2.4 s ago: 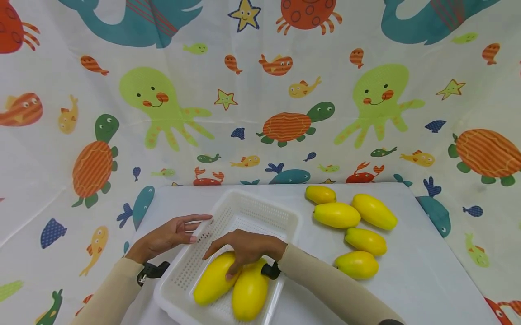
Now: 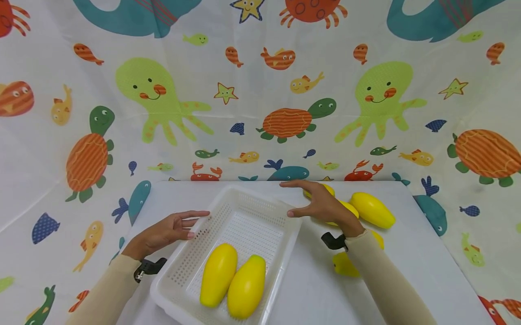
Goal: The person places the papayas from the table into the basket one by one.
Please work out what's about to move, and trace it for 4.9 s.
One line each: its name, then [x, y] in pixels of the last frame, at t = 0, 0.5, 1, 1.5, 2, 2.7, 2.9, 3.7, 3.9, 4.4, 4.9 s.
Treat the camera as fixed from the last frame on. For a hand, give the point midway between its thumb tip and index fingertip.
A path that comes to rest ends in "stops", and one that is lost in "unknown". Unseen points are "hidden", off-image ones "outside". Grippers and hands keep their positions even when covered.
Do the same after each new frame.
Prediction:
right hand: [279, 200] [293, 200] [299, 201] [305, 203] [310, 204] [318, 203] [320, 204] [326, 208] [326, 209] [324, 211] [323, 218]

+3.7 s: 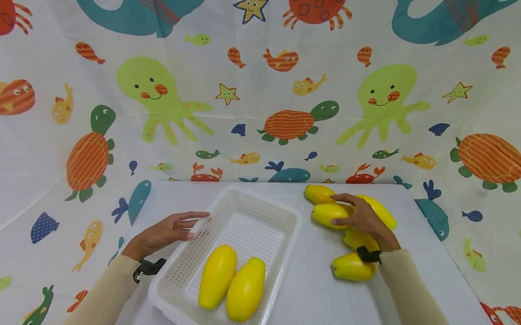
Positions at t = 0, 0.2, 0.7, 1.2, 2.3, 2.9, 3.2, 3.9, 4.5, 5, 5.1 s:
yellow papaya: [335, 216] [335, 216] [334, 217] [331, 221] [331, 218] [332, 211] [329, 207] [317, 207] [308, 210] [300, 213] [299, 213]
right hand: [327, 211] [327, 212] [325, 213] [324, 220] [325, 217] [327, 210] [324, 207] [312, 207] [303, 211] [297, 214] [296, 214]

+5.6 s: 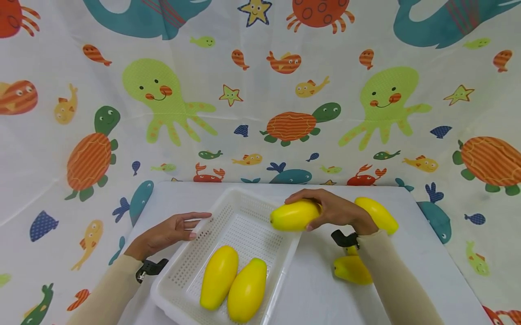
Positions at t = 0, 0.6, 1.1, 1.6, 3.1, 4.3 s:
yellow papaya: [296, 216] [287, 220] [283, 220] [280, 222] [273, 235] [270, 241]
right hand: [291, 217] [283, 221] [279, 221] [276, 224] [268, 236] [266, 243]

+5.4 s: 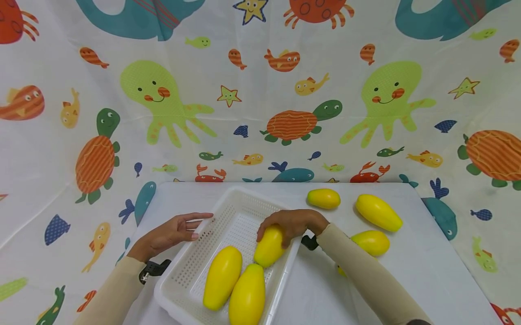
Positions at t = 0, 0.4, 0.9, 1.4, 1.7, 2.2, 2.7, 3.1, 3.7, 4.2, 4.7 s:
right hand: [266, 247] [264, 239] [273, 229] [291, 234] [304, 236] [325, 236] [348, 221] [364, 214] [381, 205] [380, 203] [375, 202]

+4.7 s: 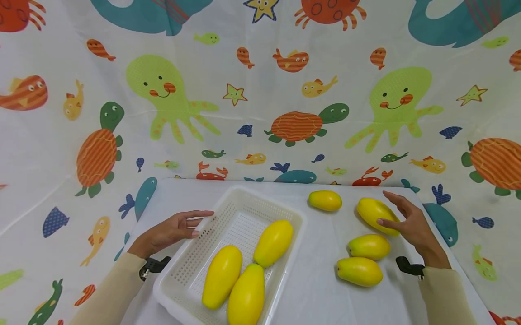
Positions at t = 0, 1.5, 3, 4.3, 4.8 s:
yellow papaya: [379, 217] [373, 219] [368, 205] [319, 194] [299, 198]
right hand: [377, 206] [365, 212] [361, 199] [311, 193] [291, 197]

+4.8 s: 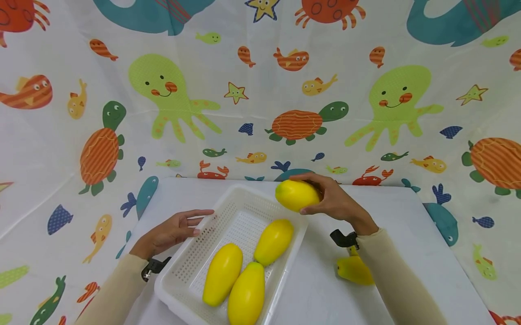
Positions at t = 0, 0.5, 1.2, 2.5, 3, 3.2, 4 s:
yellow papaya: [299, 196] [279, 203] [261, 216] [247, 221] [243, 225] [243, 226] [245, 231]
right hand: [291, 196] [271, 204] [252, 218] [239, 224] [235, 229] stops

